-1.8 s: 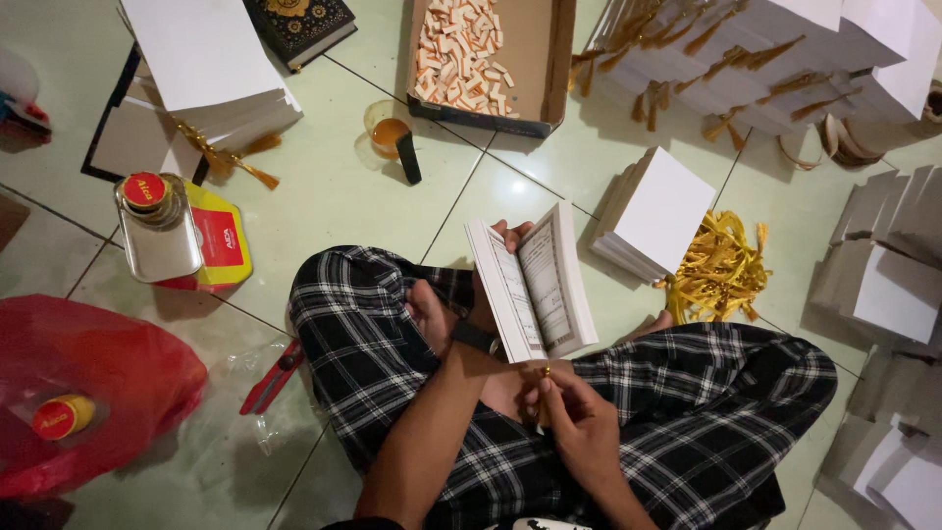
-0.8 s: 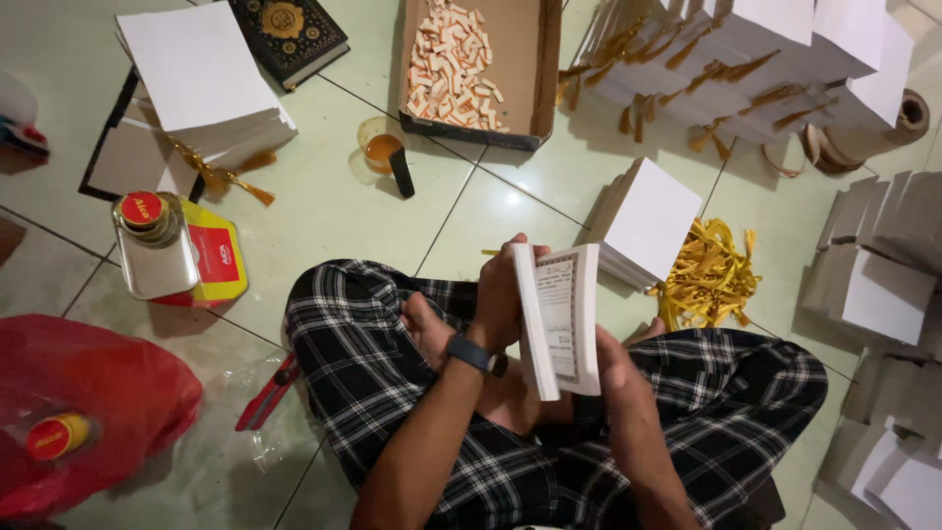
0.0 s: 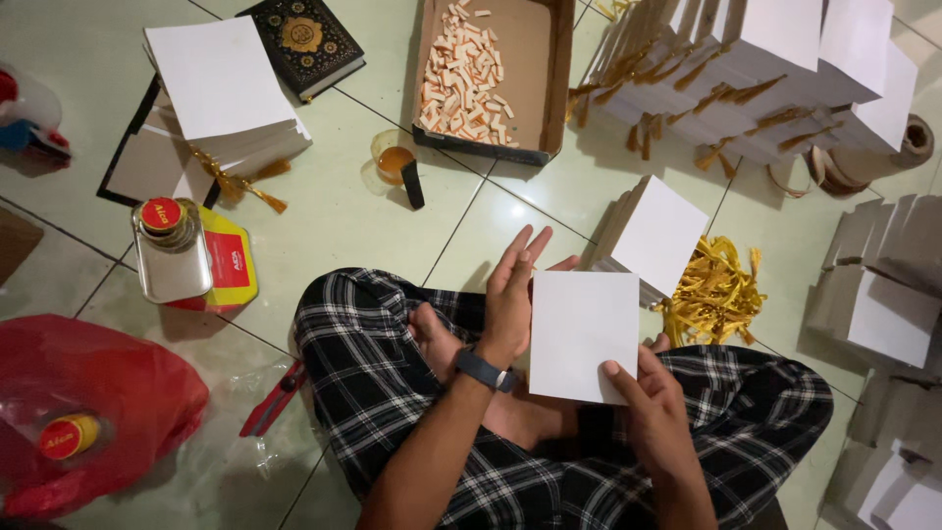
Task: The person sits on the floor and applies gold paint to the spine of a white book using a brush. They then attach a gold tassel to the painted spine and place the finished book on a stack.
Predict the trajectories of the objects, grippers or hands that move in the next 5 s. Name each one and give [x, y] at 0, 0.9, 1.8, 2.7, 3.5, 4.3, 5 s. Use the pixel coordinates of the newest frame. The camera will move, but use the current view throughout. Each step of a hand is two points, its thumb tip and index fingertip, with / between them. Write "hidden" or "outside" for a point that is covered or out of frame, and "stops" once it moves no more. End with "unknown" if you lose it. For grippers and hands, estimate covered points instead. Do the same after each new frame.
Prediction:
white coverless book block: [584, 336] [628, 319] [511, 279] [323, 268] [327, 268] [330, 264] [335, 261]
black flat glue spreader: [412, 184] [412, 184] [412, 184] [422, 174] [399, 153] [413, 143] [418, 124]
gold tassel with ribbon: hidden hidden [619, 298] [237, 182] stops
left hand: [527, 259]/[531, 233] [550, 267]/[541, 246] [493, 273]/[487, 255] [296, 273]/[314, 251] [293, 270]/[324, 247] [288, 266]/[311, 245] [298, 263]/[316, 247]
right hand: [612, 374]/[604, 343] [679, 336]/[667, 337] [513, 367]/[529, 366] [428, 201]/[434, 186] [419, 171]/[411, 158] [445, 137]/[446, 162] [447, 146]/[444, 125]

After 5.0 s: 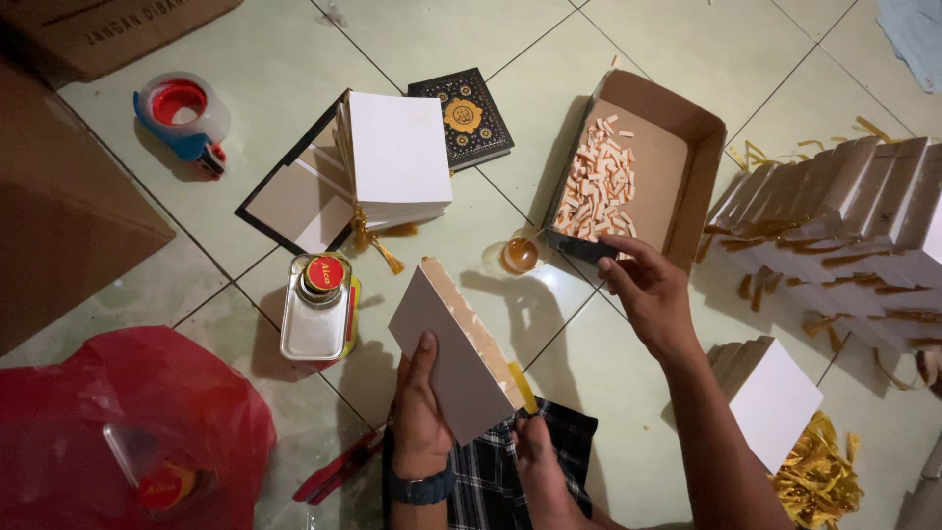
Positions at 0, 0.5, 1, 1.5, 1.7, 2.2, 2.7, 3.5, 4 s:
white coverless book block: [458, 352] [457, 354] [459, 353] [515, 373] [543, 380] [572, 408] [582, 419] [576, 433] [567, 431]
black flat glue spreader: [586, 247] [632, 224] [625, 226] [632, 272] [683, 302] [702, 397] [724, 424] [786, 516] outside
gold tassel with ribbon: [389, 258] [389, 260] [390, 259] [636, 432] [664, 443] [663, 509] outside outside outside
left hand: [427, 348]/[437, 328] [424, 349]/[432, 334] [427, 350]/[432, 329] [495, 367]/[482, 335] [528, 371]/[526, 343] [551, 390]/[557, 361] [563, 406]/[563, 369] [560, 429]/[553, 378] [552, 429]/[541, 370]
right hand: [604, 273]/[604, 250] [655, 261]/[659, 230] [656, 257]/[646, 236] [660, 291]/[650, 306] [711, 317]/[688, 346] [726, 400]/[678, 407] [738, 430]/[696, 418] outside/[735, 524] outside

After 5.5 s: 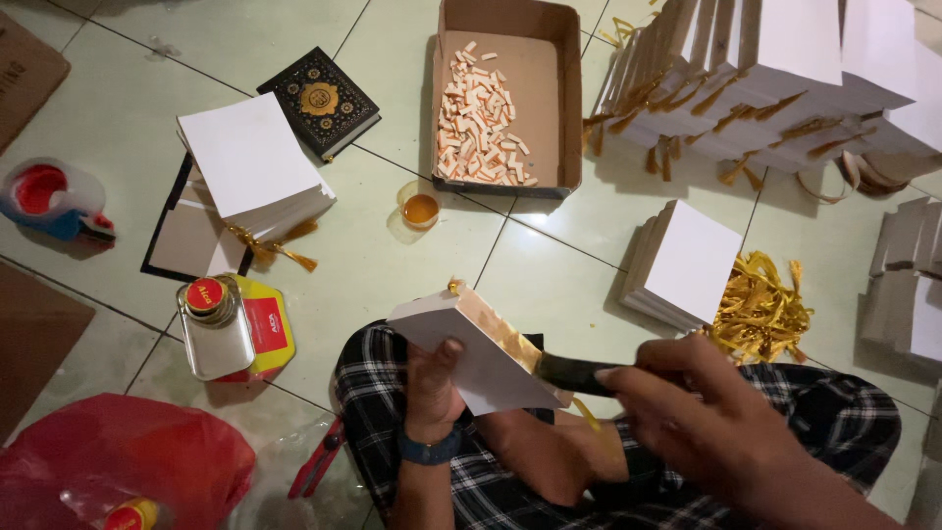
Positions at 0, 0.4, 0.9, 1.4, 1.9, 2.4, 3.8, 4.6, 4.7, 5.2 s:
white coverless book block: [478, 353] [470, 344] [465, 340] [465, 338] [475, 342] [486, 346] [498, 355] [501, 363] [504, 365] [517, 369]
black flat glue spreader: [580, 374] [595, 391] [592, 391] [592, 388] [576, 369] [548, 340] [572, 303] [559, 335] [566, 343] [615, 324]
gold tassel with ribbon: [586, 414] [591, 417] [603, 422] [570, 401] [537, 380] [549, 388] [557, 405] [560, 412] [565, 419] [573, 431]
left hand: [452, 353]/[445, 308] [436, 344]/[429, 304] [429, 342]/[424, 308] [428, 341]/[418, 303] [444, 342]/[444, 301] [458, 343]/[455, 312] [473, 352]/[468, 308] [480, 360]/[475, 322] [487, 362]/[479, 326] [498, 363]/[492, 324]
right hand: [634, 413]/[610, 383] [654, 450]/[621, 409] [649, 448]/[620, 407] [642, 460]/[615, 406] [632, 404]/[602, 384] [593, 370]/[570, 353] [612, 325]/[586, 309] [594, 366]/[588, 346] [599, 373]/[591, 355] [651, 362]/[644, 327]

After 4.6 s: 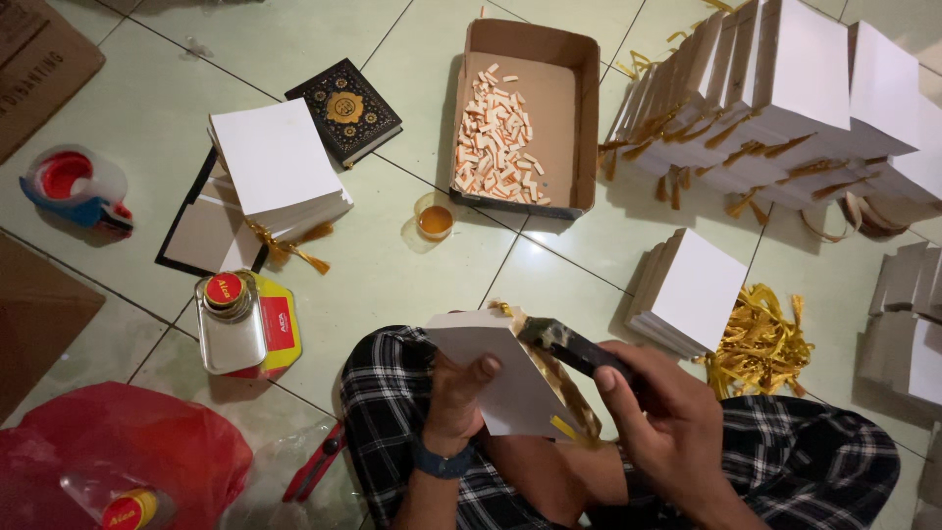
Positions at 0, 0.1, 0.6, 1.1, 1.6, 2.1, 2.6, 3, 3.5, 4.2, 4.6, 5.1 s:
white coverless book block: [511, 375] [513, 377] [526, 382] [522, 382] [513, 380] [510, 378] [448, 373] [442, 387] [432, 373] [435, 351] stops
black flat glue spreader: [574, 350] [581, 358] [631, 342] [572, 344] [570, 360] [557, 333] [544, 246] [432, 209] [456, 203] [488, 174] [492, 132] [487, 168]
gold tassel with ribbon: [567, 428] [572, 435] [579, 448] [577, 449] [573, 447] [567, 446] [496, 434] [482, 449] [473, 431] [484, 407] [484, 404] [493, 404]
left hand: [491, 371]/[486, 334] [498, 373]/[490, 337] [508, 375]/[503, 337] [503, 374]/[504, 338] [498, 373]/[495, 337] [496, 372]/[490, 341] [407, 368]/[421, 318] [390, 423]/[407, 402] [383, 364]/[402, 335] [390, 348]/[403, 313] [394, 344]/[401, 310] [404, 343]/[408, 316]
right hand: [608, 382]/[602, 363] [613, 390]/[605, 372] [666, 382]/[659, 347] [607, 389]/[601, 378] [651, 457]/[603, 400] [621, 400]/[585, 364] [567, 270]/[560, 247] [447, 222]/[427, 211] [470, 216]/[465, 200] [509, 194]/[501, 177] [519, 160]/[514, 131] [521, 192]/[510, 165]

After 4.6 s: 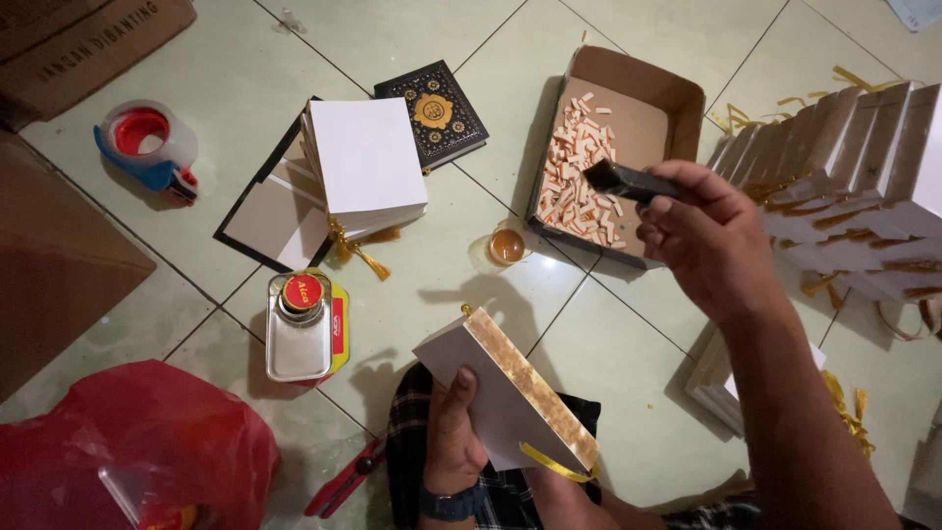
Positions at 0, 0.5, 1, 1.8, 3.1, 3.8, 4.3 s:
white coverless book block: [505, 390] [509, 391] [537, 415] [541, 424] [560, 442] [554, 437] [543, 420]
black flat glue spreader: [631, 184] [623, 223] [617, 365] [625, 433] [682, 455] [700, 522] [661, 528]
gold tassel with ribbon: [553, 464] [560, 464] [587, 497] [596, 510] outside [585, 520] [575, 494]
left hand: [468, 381]/[469, 339] [475, 380]/[472, 345] [504, 399]/[505, 355] [522, 409]/[523, 351] [547, 432]/[553, 373] [532, 423]/[535, 368] [520, 413]/[525, 362]
right hand: [657, 219]/[658, 188] [656, 255]/[653, 226] [657, 383]/[643, 352] [688, 493]/[664, 461] [744, 498]/[720, 478] outside outside

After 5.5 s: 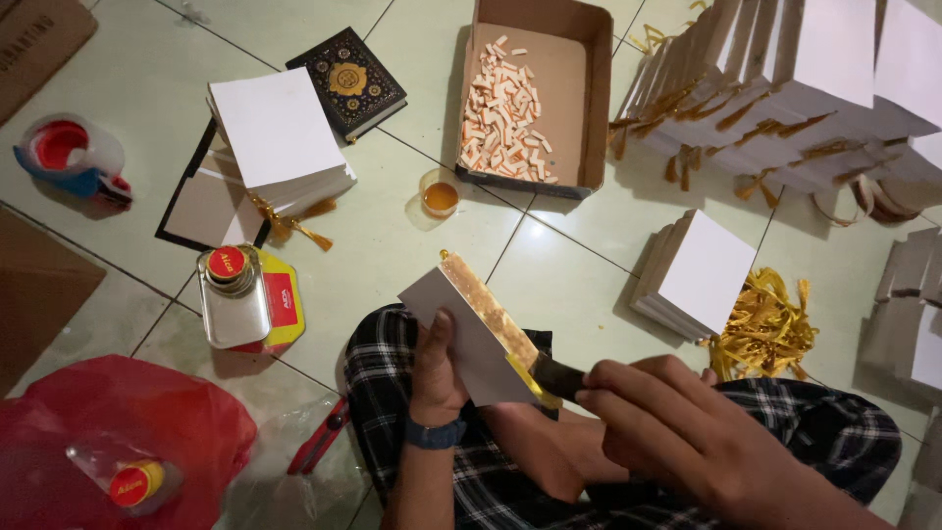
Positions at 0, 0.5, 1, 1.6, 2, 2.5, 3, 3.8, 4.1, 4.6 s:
white coverless book block: [474, 331] [473, 330] [486, 348] [481, 346] [501, 355] [499, 368] [493, 359] [487, 336] [480, 332] [431, 330]
black flat glue spreader: [561, 380] [609, 402] [536, 308] [538, 366] [603, 384] [556, 339] [594, 433] [584, 416] [564, 387] [602, 287]
gold tassel with ribbon: [527, 378] [573, 405] [552, 387] [561, 409] [586, 413] [556, 483] [557, 466] [558, 442] [558, 438] hidden
left hand: [441, 328]/[445, 298] [433, 327]/[447, 301] [451, 334]/[469, 296] [454, 335]/[465, 301] [472, 342]/[479, 305] [472, 344]/[498, 312] [462, 340]/[472, 299] [454, 327]/[460, 298] [449, 328]/[452, 295] [383, 328]/[409, 307]
right hand: [613, 451]/[589, 403] [669, 485]/[639, 418] [589, 324]/[563, 313] [585, 432]/[561, 389] [647, 419]/[621, 386] [602, 357]/[574, 339] [640, 495]/[615, 453] [631, 508]/[608, 449] [637, 503]/[589, 430] [623, 309]/[628, 289]

